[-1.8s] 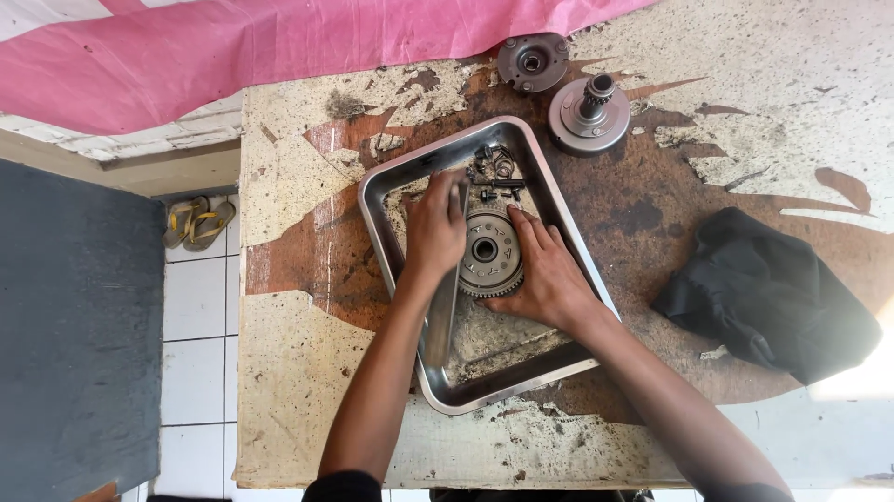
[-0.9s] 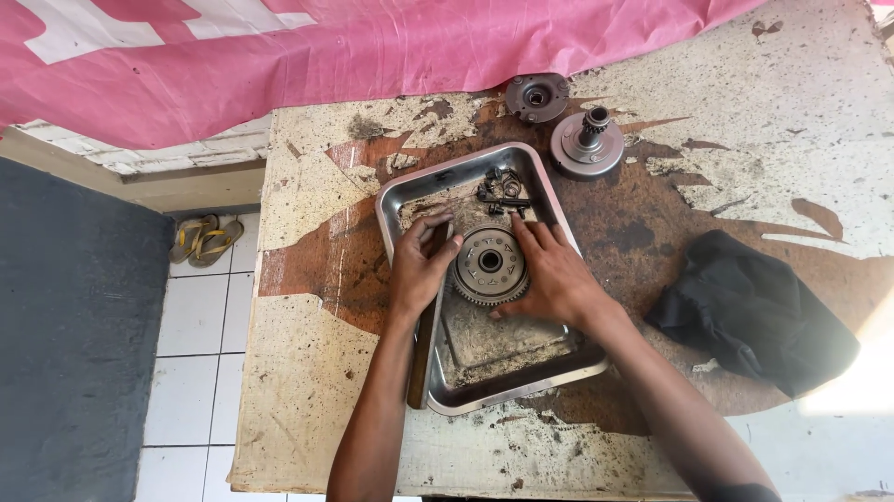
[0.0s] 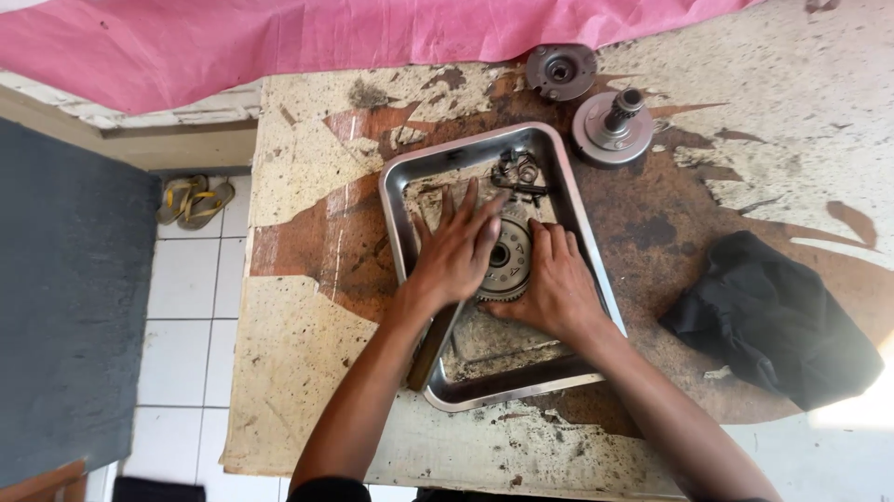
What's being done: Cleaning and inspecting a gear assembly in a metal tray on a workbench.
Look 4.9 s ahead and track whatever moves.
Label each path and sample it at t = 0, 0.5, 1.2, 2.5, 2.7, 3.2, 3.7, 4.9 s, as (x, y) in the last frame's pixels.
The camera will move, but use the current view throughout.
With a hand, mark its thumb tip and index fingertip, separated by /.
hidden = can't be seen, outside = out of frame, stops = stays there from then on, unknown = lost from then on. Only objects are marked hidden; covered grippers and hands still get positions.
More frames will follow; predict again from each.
flat metal file: (450, 307) (471, 272) (449, 295) (477, 271) (410, 268) (373, 297) (371, 297) (379, 292)
black cloth: (771, 319) (771, 319) (771, 319) (771, 319) (771, 319) (779, 329) (763, 308) (640, 294)
left hand: (495, 222)/(506, 195) (509, 186)/(513, 159) (494, 204)/(503, 172) (512, 201)/(507, 175) (444, 188)/(440, 151) (394, 226)/(378, 197) (389, 234)/(373, 201) (514, 305)/(476, 208)
right hand: (493, 311)/(533, 224) (491, 312)/(530, 223) (491, 312)/(533, 225) (490, 309)/(534, 221) (519, 299)/(556, 217) (692, 341)/(727, 312) (762, 306)/(763, 308) (533, 271)/(526, 267)

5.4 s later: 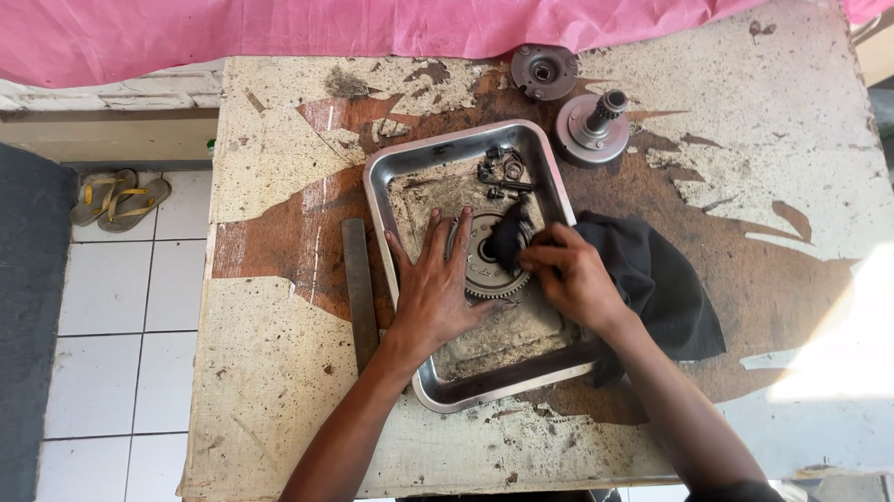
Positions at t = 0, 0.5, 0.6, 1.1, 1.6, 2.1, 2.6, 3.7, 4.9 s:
black cloth: (636, 289) (642, 288) (641, 287) (641, 292) (639, 289) (640, 293) (649, 292) (653, 288) (656, 291)
left hand: (503, 303)/(466, 210) (510, 302)/(464, 210) (512, 300)/(464, 209) (510, 304)/(466, 209) (502, 301)/(466, 203) (509, 305)/(469, 204) (505, 304)/(464, 206) (517, 288)/(470, 196) (513, 293)/(454, 202)
right hand: (535, 269)/(516, 262) (548, 264)/(528, 247) (549, 258)/(520, 235) (536, 290)/(517, 253) (485, 300)/(503, 246) (505, 313)/(522, 265) (511, 292)/(522, 251) (517, 275)/(524, 234) (509, 291)/(518, 220)

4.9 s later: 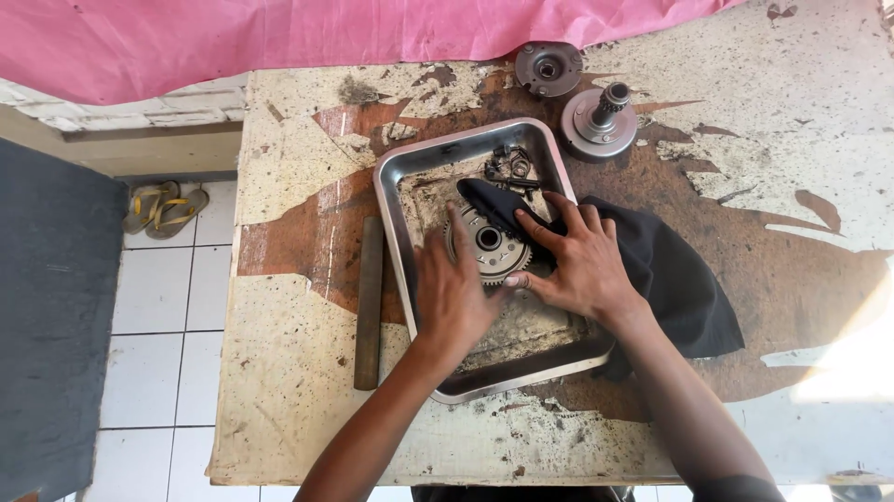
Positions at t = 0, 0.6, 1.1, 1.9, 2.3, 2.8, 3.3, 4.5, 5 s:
left hand: (512, 285)/(449, 196) (520, 281)/(468, 177) (471, 285)/(526, 197) (525, 278)/(487, 171) (468, 299)/(520, 216) (530, 270)/(472, 175) (500, 297)/(516, 184) (523, 276)/(464, 179) (490, 293)/(420, 205)
right hand: (507, 283)/(516, 212) (509, 281)/(517, 213) (506, 295)/(517, 213) (502, 291)/(514, 217) (504, 300)/(515, 224) (504, 299)/(512, 221) (501, 295)/(514, 221) (526, 219)/(524, 222) (505, 200)/(501, 206)

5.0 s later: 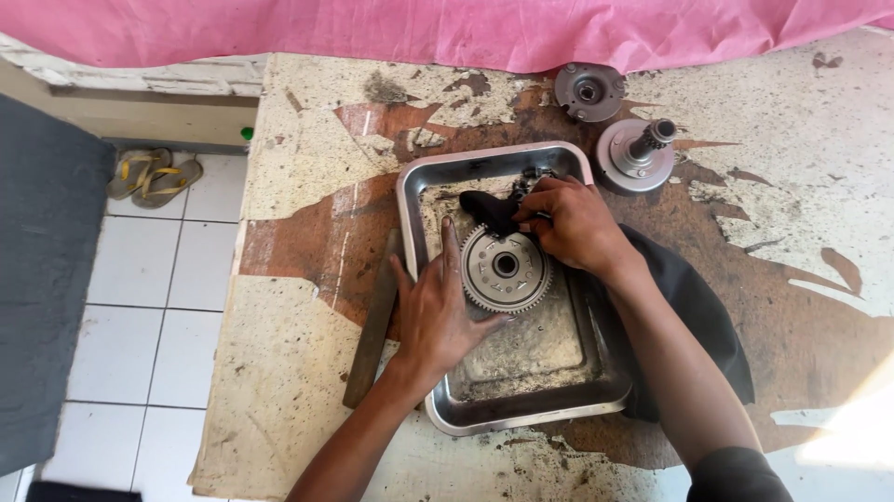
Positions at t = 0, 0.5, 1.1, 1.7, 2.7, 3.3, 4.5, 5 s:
black cloth: (668, 310) (653, 302) (631, 305) (645, 301) (646, 292) (637, 300) (643, 301) (648, 306)
left hand: (505, 315)/(447, 220) (485, 306)/(436, 228) (480, 301)/(421, 222) (491, 314)/(466, 228) (500, 308)/(466, 234) (483, 297)/(460, 260) (482, 301)/(468, 248) unknown
right hand: (529, 223)/(525, 228) (500, 229)/(495, 233) (486, 288)/(491, 299) (542, 313)/(530, 315) (533, 252)/(526, 241) (477, 276)/(474, 269) (481, 308)/(482, 275) (497, 312)/(502, 280)

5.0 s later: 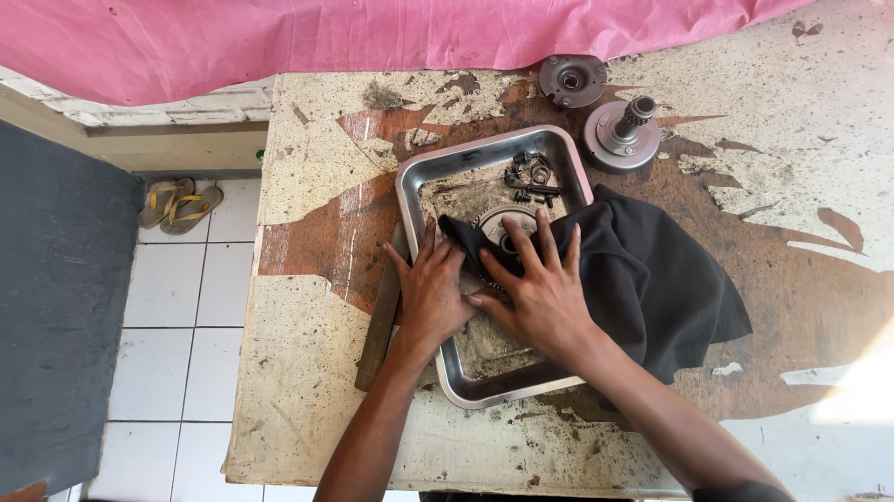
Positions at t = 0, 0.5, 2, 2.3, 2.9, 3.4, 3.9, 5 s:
black cloth: (644, 279) (639, 278) (633, 277) (634, 278) (632, 272) (632, 275) (626, 277) (640, 281)
right hand: (496, 297)/(500, 266) (483, 288)/(490, 255) (473, 306)/(480, 264) (462, 260)/(478, 224) (485, 290)/(477, 244) (491, 297)/(486, 231) (490, 334)/(495, 267) (488, 303)/(509, 228)

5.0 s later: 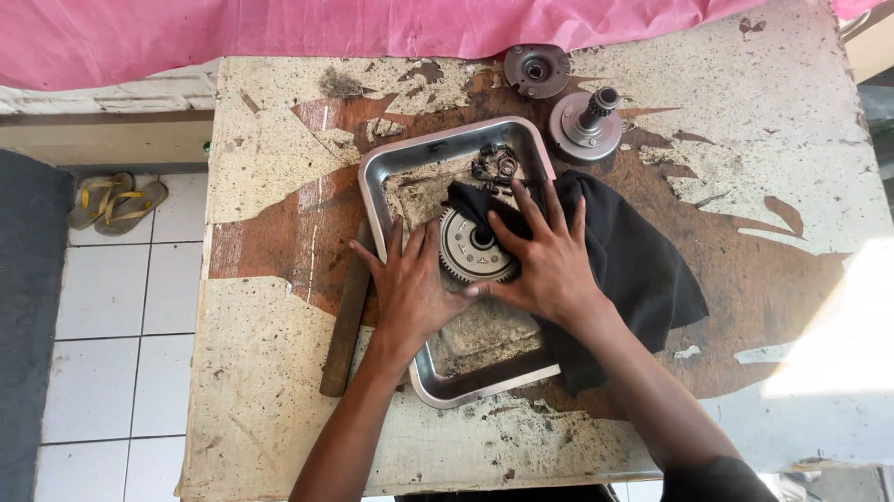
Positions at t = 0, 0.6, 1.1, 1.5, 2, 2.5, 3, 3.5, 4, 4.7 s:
black cloth: (615, 268) (629, 273) (626, 272) (622, 263) (619, 261) (616, 258) (614, 258) (606, 251) stops
right hand: (468, 296)/(486, 220) (485, 309)/(494, 233) (505, 331)/(511, 268) (489, 294)/(495, 206) (470, 273)/(475, 207) (475, 272)/(484, 208) (480, 280)/(480, 219) (474, 273)/(470, 218) (461, 299)/(446, 225) (473, 288)/(472, 212)

